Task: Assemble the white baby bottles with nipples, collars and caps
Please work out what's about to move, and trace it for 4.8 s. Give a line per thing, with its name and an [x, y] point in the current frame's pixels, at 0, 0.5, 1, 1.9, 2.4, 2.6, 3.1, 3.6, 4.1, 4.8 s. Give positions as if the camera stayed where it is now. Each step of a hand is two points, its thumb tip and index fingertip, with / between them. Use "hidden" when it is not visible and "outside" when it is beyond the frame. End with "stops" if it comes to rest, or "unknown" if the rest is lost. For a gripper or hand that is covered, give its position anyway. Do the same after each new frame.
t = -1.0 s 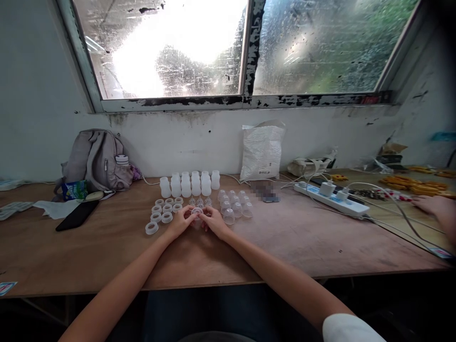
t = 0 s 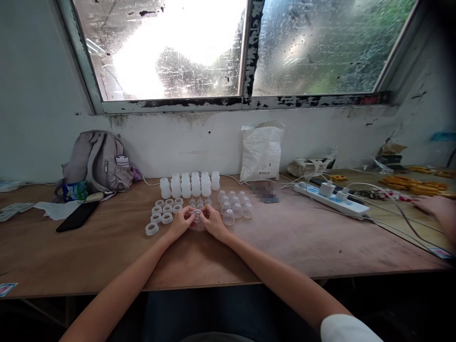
left hand: [198, 214]/[198, 213] [198, 214]/[198, 214] [198, 215]/[198, 214] [196, 217]/[196, 212] [197, 216]/[196, 215] [196, 217]/[195, 215] [194, 217]/[192, 215] [194, 214]/[191, 210] [191, 209]/[191, 205] [167, 180]/[164, 181]
right hand: [200, 213]/[202, 215] [199, 214]/[200, 215] [199, 214]/[200, 217] [201, 218]/[200, 212] [200, 217]/[199, 215] [200, 218]/[199, 216] [200, 221]/[196, 217] [199, 211]/[202, 211] [206, 204]/[208, 213] [203, 209]/[204, 211]

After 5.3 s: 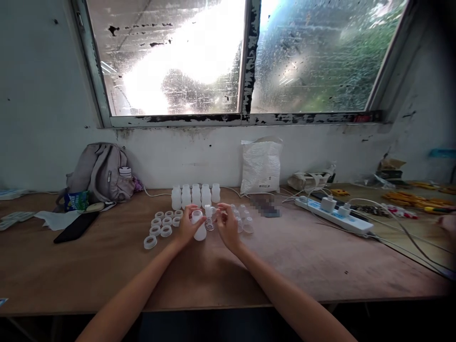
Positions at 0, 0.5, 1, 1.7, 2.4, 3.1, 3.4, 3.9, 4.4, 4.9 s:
white baby bottle: [199, 227] [206, 238] [204, 240] [194, 245] [197, 239] [194, 234] [196, 241] [205, 243] [207, 236] [208, 236]
white collar ring: [209, 212] [205, 223] [203, 226] [203, 229] [202, 223] [197, 218] [201, 224] [208, 228] [208, 226] [210, 223]
clear silicone nipple: [209, 207] [205, 218] [204, 219] [208, 220] [204, 214] [198, 211] [204, 216] [209, 222] [205, 216] [203, 212]
left hand: [204, 217]/[197, 208] [215, 242]/[216, 225] [210, 243]/[213, 233] [197, 242]/[208, 241] [206, 237]/[209, 231] [205, 230]/[203, 226] [205, 237]/[208, 232] [213, 238]/[213, 229] [214, 239]/[214, 231] [217, 234]/[214, 229]
right hand: [218, 211]/[217, 206] [211, 217]/[209, 206] [205, 222]/[205, 209] [204, 222]/[205, 221] [206, 219]/[204, 221] [208, 218]/[202, 214] [208, 217]/[203, 215] [206, 217]/[203, 217] [204, 214]/[204, 214] [203, 214]/[200, 205]

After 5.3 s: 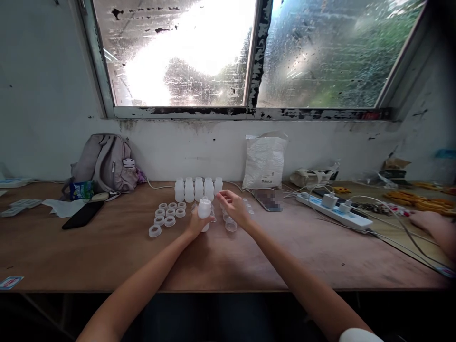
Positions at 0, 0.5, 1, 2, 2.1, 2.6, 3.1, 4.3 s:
white collar ring: [204, 208] [207, 211] [211, 216] [213, 214] [215, 214] [222, 220] [219, 214] [211, 216]
clear silicone nipple: [204, 200] [207, 205] [212, 208] [215, 206] [219, 207] [229, 217] [225, 215] hidden
clear dome cap: [223, 200] [222, 202] [219, 195] [216, 203] [220, 205] [230, 217] [227, 215] [216, 216]
left hand: [213, 217]/[208, 210] [215, 221]/[210, 211] [220, 227]/[217, 216] [220, 226]/[216, 215] [220, 226]/[215, 213] [218, 226]/[216, 219] [201, 203]/[205, 206] [192, 204]/[195, 208]
right hand: [217, 197]/[215, 196] [220, 205]/[224, 197] [222, 193]/[224, 185] [222, 197]/[218, 198] [227, 194]/[222, 200] [224, 195]/[218, 212] [222, 198]/[219, 208] [215, 204]/[212, 216]

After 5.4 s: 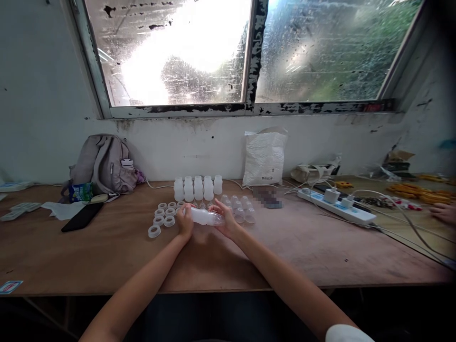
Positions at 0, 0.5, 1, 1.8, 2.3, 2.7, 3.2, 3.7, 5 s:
white baby bottle: [199, 217] [200, 217] [198, 215] [202, 218] [198, 211] [210, 221] [205, 226] [207, 223] [204, 219]
white collar ring: [212, 219] [213, 220] [211, 215] [213, 222] [210, 209] [213, 207] [208, 213] [208, 210] [205, 207]
clear silicone nipple: [217, 219] [219, 221] [216, 215] [218, 223] [216, 209] [215, 199] [211, 204] [209, 202] [205, 200]
clear dome cap: [219, 219] [220, 221] [217, 215] [219, 223] [216, 208] [216, 197] [211, 202] [210, 199] [205, 200]
left hand: [188, 205]/[195, 210] [189, 206]/[196, 210] [189, 205]/[195, 209] [193, 206]/[197, 212] [187, 202]/[191, 205] [213, 216]/[213, 210] [210, 217]/[212, 218] [214, 218]/[211, 210] [210, 222]/[205, 208]
right hand: [217, 199]/[213, 212] [217, 200]/[213, 212] [216, 201]/[209, 210] [210, 209]/[213, 215] [214, 204]/[213, 204] [218, 198]/[219, 190] [211, 203]/[211, 194] [213, 203]/[213, 192] [203, 214]/[210, 196]

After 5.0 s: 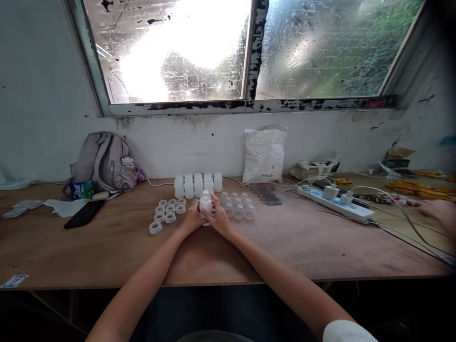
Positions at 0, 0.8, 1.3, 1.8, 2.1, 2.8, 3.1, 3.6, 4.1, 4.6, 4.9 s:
white baby bottle: [205, 215] [169, 189] stops
white collar ring: [206, 203] [167, 181] stops
clear silicone nipple: [206, 197] [165, 176] stops
clear dome cap: [206, 196] [165, 176] stops
white collar ring: [155, 227] [155, 227] [155, 227] [155, 227] [162, 222] [203, 211] [203, 211] [205, 211] [205, 213] [206, 209] [205, 209]
left hand: [210, 218]/[206, 204] [173, 191]/[167, 185] [171, 191]/[163, 185] [160, 228]/[160, 220] [166, 223]/[166, 214] [206, 213]/[208, 206] [208, 214]/[208, 205] [209, 214]/[208, 203] [209, 216]/[211, 207] [211, 213]/[208, 204] [208, 209]/[206, 203]
right hand: [204, 210]/[210, 193] [205, 215]/[202, 208] [208, 216]/[202, 210] [213, 214]/[210, 209] [215, 214]/[213, 208] [207, 214]/[208, 206] [209, 215]/[209, 207] [211, 214]/[209, 205] [214, 206]/[208, 205] [218, 202]/[209, 202] [217, 201]/[208, 202]

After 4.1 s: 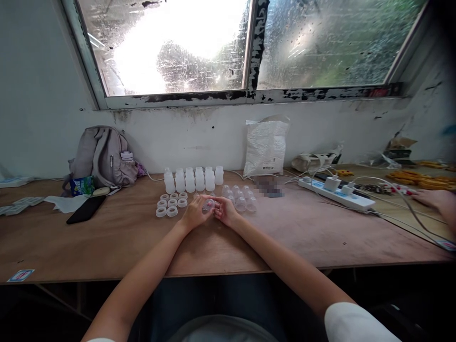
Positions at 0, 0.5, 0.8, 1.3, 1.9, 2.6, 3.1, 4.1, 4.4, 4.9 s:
left hand: [211, 209]/[213, 200] [213, 205]/[210, 197] [211, 202]/[208, 196] [200, 193]/[202, 195] [208, 202]/[209, 199] [206, 207]/[209, 199] [206, 205]/[209, 199] [206, 203]/[210, 201] stops
right hand: [217, 199]/[211, 198] [220, 195]/[211, 195] [219, 194]/[210, 195] [212, 199]/[213, 199] [210, 201]/[214, 200] [212, 207]/[210, 200] stops

